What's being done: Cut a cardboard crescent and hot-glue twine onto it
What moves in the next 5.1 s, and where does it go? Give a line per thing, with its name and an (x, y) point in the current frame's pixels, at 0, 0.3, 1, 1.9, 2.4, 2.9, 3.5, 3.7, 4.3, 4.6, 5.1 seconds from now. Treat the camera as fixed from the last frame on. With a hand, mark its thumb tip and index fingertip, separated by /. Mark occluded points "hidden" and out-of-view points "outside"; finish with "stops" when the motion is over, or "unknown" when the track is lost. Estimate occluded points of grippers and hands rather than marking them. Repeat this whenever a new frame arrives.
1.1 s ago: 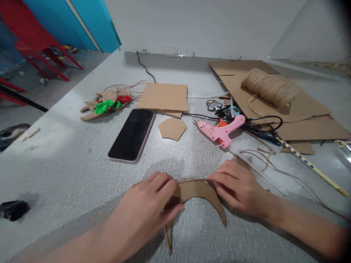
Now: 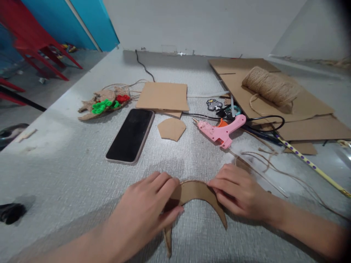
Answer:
cardboard crescent: (191, 191) (192, 191) (191, 191) (193, 191) (191, 191) (187, 192) (191, 211) (196, 216) (195, 237) (190, 245) (190, 262)
strand of jute twine: (264, 161) (265, 162) (265, 163) (269, 164) (269, 164) (271, 165) (275, 169) (286, 179) (312, 196) (314, 199) (347, 229)
left hand: (177, 204)/(175, 195) (177, 203)/(179, 194) (176, 203)/(178, 192) (179, 202)/(191, 186) (180, 205)/(190, 184) (174, 179)/(168, 187) (171, 178)/(178, 177) (171, 202)/(186, 209) (176, 242)/(197, 247) (168, 257)/(193, 253) outside
right hand: (217, 188)/(208, 188) (216, 191)/(208, 191) (217, 193)/(208, 193) (214, 193)/(202, 187) (214, 193)/(198, 184) (212, 195)/(198, 181) (216, 206)/(207, 196) (223, 209)/(216, 205) (229, 228)/(217, 235) (231, 229)/(216, 242) (221, 248)/outside

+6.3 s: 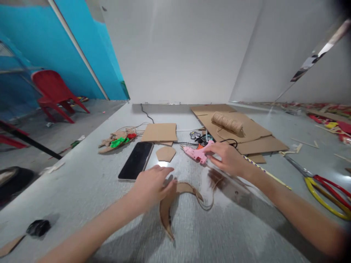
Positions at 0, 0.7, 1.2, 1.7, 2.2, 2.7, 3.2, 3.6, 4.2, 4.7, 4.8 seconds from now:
cardboard crescent: (171, 194) (168, 199) (166, 200) (164, 202) stops
pink hot glue gun: (199, 153) (199, 153) (196, 154) (205, 148) (204, 180) (204, 179) (203, 179) (205, 179) (209, 181) (211, 182) (212, 183)
strand of jute twine: (212, 197) (197, 171) (202, 175) (194, 170) (193, 170) (193, 170) (193, 169) (193, 170) stops
left hand: (173, 181)/(172, 179) (176, 193)/(180, 189) (175, 195)/(185, 187) (178, 197)/(180, 186) stops
right hand: (205, 159)/(201, 158) (203, 167)/(206, 171) (206, 153)/(195, 148) (207, 152)/(202, 147) (197, 190)/(208, 185) (197, 190)/(208, 184) (197, 189)/(209, 183) (198, 189)/(213, 183) (202, 191)/(215, 185) (205, 194)/(218, 187) (205, 194)/(218, 187)

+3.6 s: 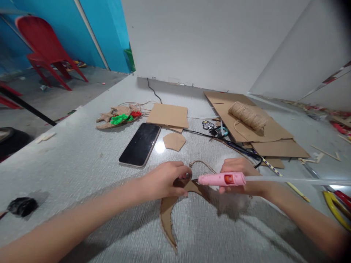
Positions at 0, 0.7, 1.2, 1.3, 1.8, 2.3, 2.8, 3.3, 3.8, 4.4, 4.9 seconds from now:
cardboard crescent: (171, 198) (171, 198) (171, 198) (171, 198) (171, 198) (171, 198) (171, 198) (171, 199) (171, 199) (171, 198) (171, 213)
pink hot glue gun: (222, 179) (226, 181) (229, 183) (230, 184) (234, 188) (237, 191) (241, 195) (244, 198) (246, 201) (240, 170) (215, 148)
strand of jute twine: (207, 165) (207, 166) (208, 167) (208, 167) (210, 168) (210, 168) (210, 168) (211, 169) (211, 169) (215, 170) (214, 182)
left hand: (186, 195)/(189, 182) (186, 196)/(190, 181) (186, 196)/(189, 181) (186, 195)/(190, 180) (186, 195)/(190, 181) (187, 195)/(190, 180) (187, 195)/(190, 180) (187, 195)/(190, 180) (186, 194)/(191, 179) (185, 193)/(195, 173) (179, 197)/(181, 183)
right hand: (216, 192)/(230, 185) (221, 194)/(232, 186) (224, 198)/(236, 190) (224, 198)/(237, 190) (228, 201)/(242, 193) (231, 205)/(243, 196) (234, 209)/(247, 198) (239, 215)/(251, 202) (242, 219)/(254, 205) (244, 165)/(240, 165) (222, 139)/(212, 139)

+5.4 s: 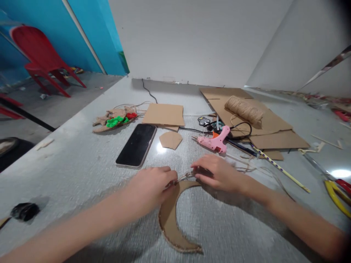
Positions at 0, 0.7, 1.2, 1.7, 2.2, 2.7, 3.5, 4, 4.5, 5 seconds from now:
cardboard crescent: (168, 212) (168, 213) (168, 212) (169, 207) (169, 204) (167, 202) (168, 201) (166, 205) stops
scissors with red and yellow handles: (331, 179) (331, 179) (331, 179) (331, 179) (331, 179) (331, 179) (331, 179) (295, 178) (260, 177) (225, 176)
strand of jute twine: (191, 174) (190, 177) (190, 176) (190, 174) (190, 172) (191, 169) (212, 179) (212, 179) (213, 180) (203, 169)
left hand: (171, 184)/(171, 189) (172, 184)/(171, 188) (188, 179)/(183, 178) (182, 171)/(180, 177) (181, 168)/(178, 174) (178, 160)/(173, 168) (184, 177)/(184, 167) (183, 181)/(181, 174) (184, 181)/(182, 177) (183, 181)/(183, 178)
right hand: (196, 175)/(191, 170) (196, 176)/(193, 178) (195, 175)/(191, 179) (195, 174)/(192, 178) (195, 173)/(192, 176) (197, 169)/(193, 172) (296, 160)/(285, 152) unknown

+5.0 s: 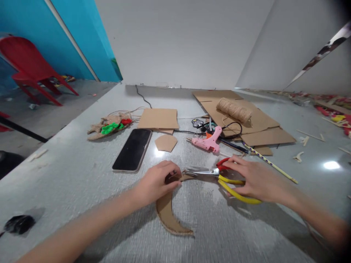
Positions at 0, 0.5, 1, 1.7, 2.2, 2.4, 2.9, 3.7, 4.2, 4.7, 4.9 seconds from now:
scissors with red and yellow handles: (218, 173) (215, 173) (213, 173) (214, 173) (215, 174) (215, 174) (214, 174) (198, 150) (194, 148) stops
strand of jute twine: (197, 169) (194, 171) (194, 171) (195, 172) (197, 178) (197, 179) (198, 179) (203, 179) (193, 177) stops
right hand: (229, 185)/(220, 169) (227, 185)/(218, 170) (223, 182)/(215, 170) (224, 182)/(215, 170) (224, 181)/(216, 171) (223, 182)/(216, 171) (222, 181)/(216, 170) (205, 157)/(203, 149) (198, 180)/(193, 175) (200, 179)/(193, 178) (199, 179)/(193, 180)

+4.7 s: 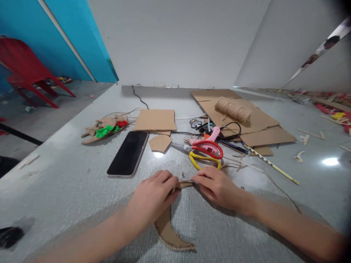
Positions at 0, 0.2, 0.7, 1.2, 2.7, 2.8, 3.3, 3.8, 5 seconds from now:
cardboard crescent: (163, 217) (163, 216) (163, 215) (163, 215) (163, 216) (163, 216) (163, 216) (164, 217) (170, 230)
strand of jute twine: (189, 181) (189, 181) (188, 181) (188, 181) (189, 182) (189, 182) (189, 182) (189, 184) (195, 191)
left hand: (174, 190)/(175, 189) (175, 190)/(175, 189) (174, 188)/(175, 187) (174, 188)/(176, 186) (174, 188)/(184, 183) (174, 188)/(184, 183) (174, 187)/(183, 183) (174, 183)/(176, 187) (175, 197)/(167, 208)
right hand: (198, 182)/(191, 182) (198, 183)/(191, 183) (198, 185)/(191, 184) (198, 187)/(191, 186) (198, 186)/(192, 187) (199, 186)/(192, 187) (198, 188)/(195, 190) (195, 188)/(193, 186) (203, 191)/(200, 190)

